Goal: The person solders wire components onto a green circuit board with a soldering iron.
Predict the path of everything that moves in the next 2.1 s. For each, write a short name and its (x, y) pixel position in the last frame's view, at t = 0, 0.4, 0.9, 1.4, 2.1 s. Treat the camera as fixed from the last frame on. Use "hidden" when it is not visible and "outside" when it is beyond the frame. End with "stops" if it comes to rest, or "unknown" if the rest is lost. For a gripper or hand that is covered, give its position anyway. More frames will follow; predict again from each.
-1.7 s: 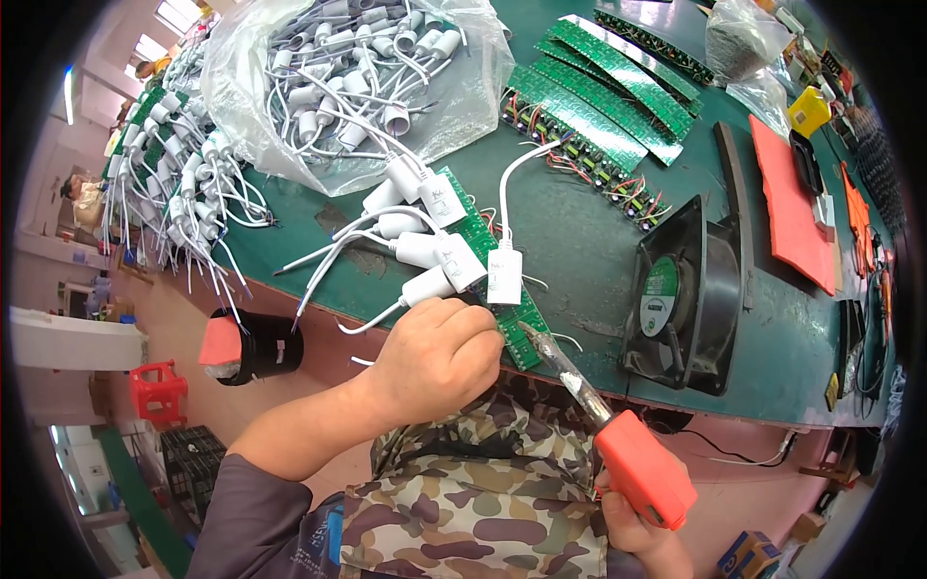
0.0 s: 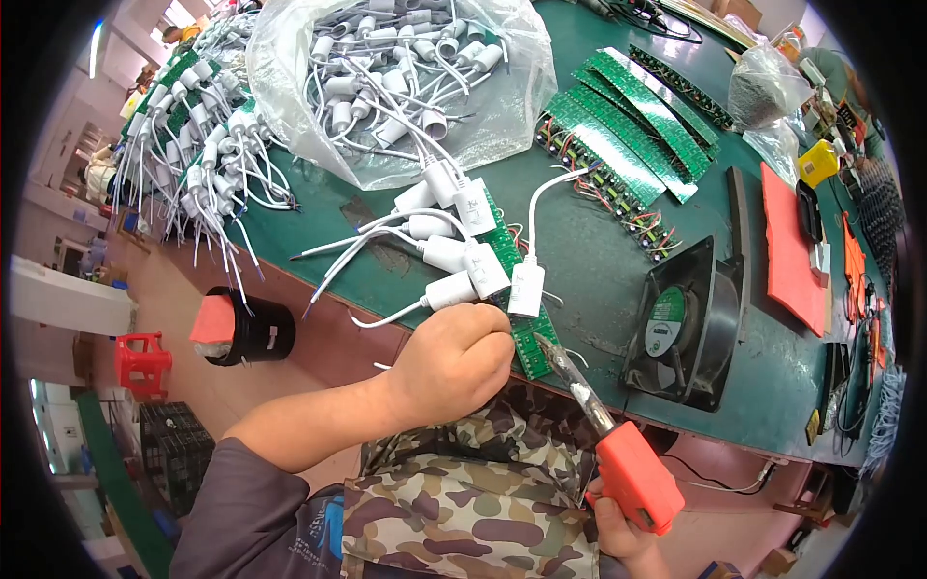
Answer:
white wired socket component: (384, 366) (372, 362) (381, 366) (372, 377) (365, 374)

